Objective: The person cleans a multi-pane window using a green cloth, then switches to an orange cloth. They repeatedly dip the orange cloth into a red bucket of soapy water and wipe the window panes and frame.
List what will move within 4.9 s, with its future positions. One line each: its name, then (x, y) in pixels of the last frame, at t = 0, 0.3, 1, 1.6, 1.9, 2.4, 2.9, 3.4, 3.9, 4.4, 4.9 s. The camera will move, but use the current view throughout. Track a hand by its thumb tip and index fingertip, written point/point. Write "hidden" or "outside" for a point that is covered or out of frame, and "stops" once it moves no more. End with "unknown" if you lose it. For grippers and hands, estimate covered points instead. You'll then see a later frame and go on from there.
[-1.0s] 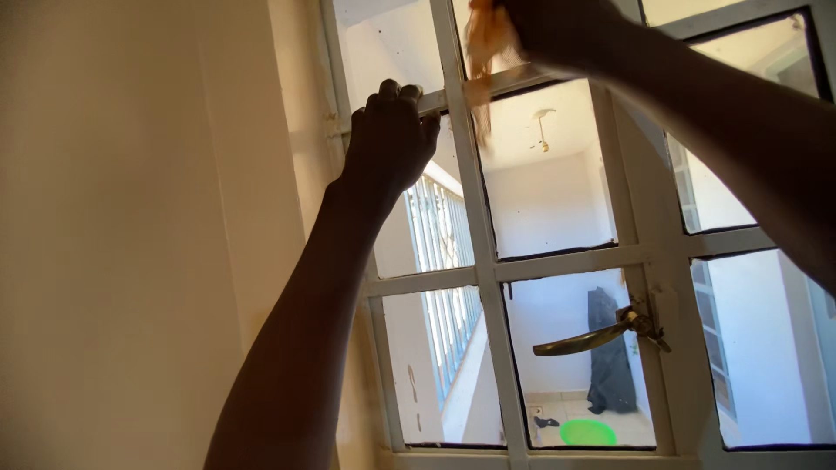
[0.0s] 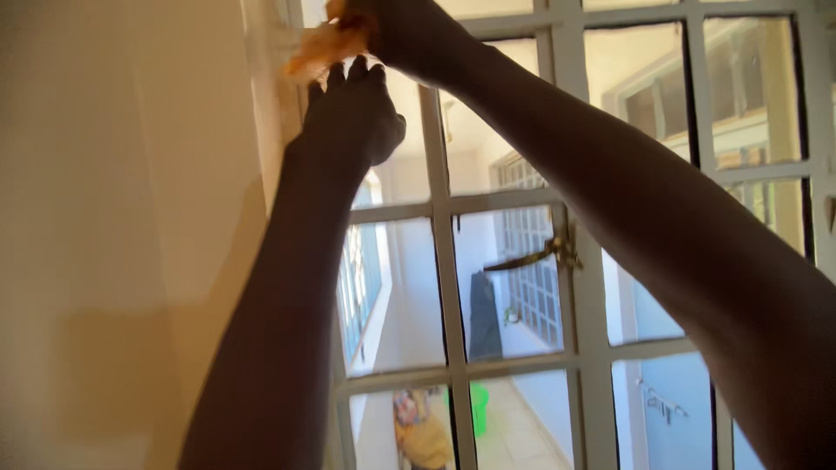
orange cloth: (327, 46) (340, 133) outside outside hidden hidden hidden outside outside outside outside
left hand: (387, 119)/(370, 77) (349, 181)/(346, 176) outside outside outside unknown
right hand: (355, 34)/(346, 26) (357, 188)/(344, 164) outside outside outside unknown

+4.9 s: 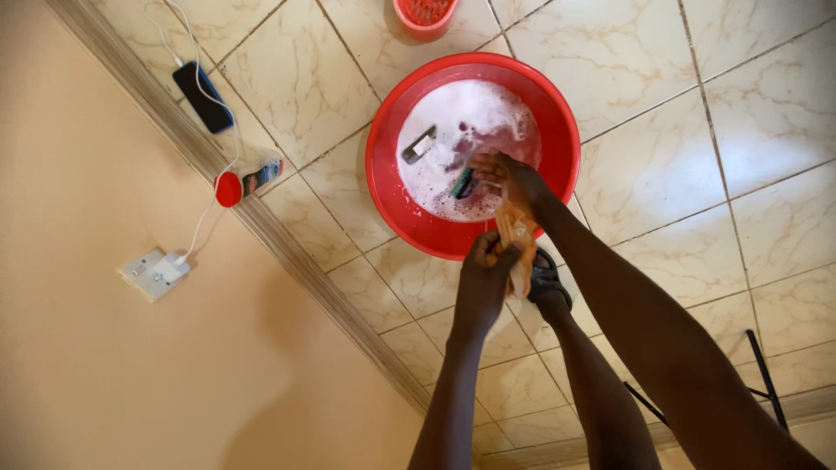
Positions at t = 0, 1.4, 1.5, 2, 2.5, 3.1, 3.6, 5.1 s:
orange cloth: (516, 238) (512, 177) (513, 178) (510, 185) (495, 194) (516, 192) (511, 190) (576, 368)
left hand: (517, 245)/(513, 237) (481, 216)/(485, 210) (482, 216)/(484, 212) (491, 221)/(493, 212) (487, 221)/(486, 213) (486, 229)/(490, 216) (469, 225)/(474, 217) outside
right hand: (497, 152)/(475, 156) (502, 177)/(502, 173) (503, 175)/(504, 172) (504, 174)/(500, 190) (490, 195)/(489, 189) (499, 192)/(501, 186) (488, 181)/(492, 201) (548, 387)/(552, 332)

